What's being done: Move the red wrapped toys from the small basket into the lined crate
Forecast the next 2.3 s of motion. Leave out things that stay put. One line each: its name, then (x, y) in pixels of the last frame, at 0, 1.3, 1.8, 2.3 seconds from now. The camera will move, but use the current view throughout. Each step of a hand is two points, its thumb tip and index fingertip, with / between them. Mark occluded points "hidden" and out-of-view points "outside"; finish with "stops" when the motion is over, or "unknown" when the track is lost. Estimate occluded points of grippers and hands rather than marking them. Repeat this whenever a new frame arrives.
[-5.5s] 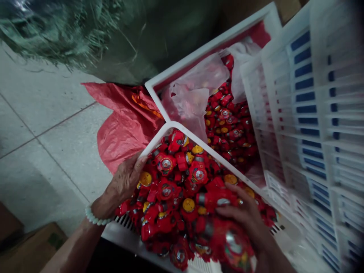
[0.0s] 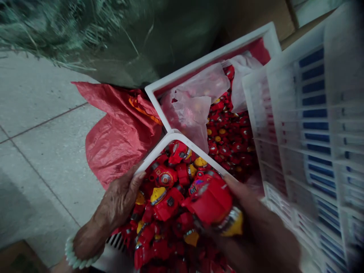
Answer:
small white plastic basket: (182, 216) (190, 209) (192, 211) (181, 209)
left hand: (143, 173)/(146, 163) (141, 175)/(143, 173) stops
right hand: (206, 226)/(226, 183) (227, 153)/(229, 148) (223, 147)/(230, 145) unknown

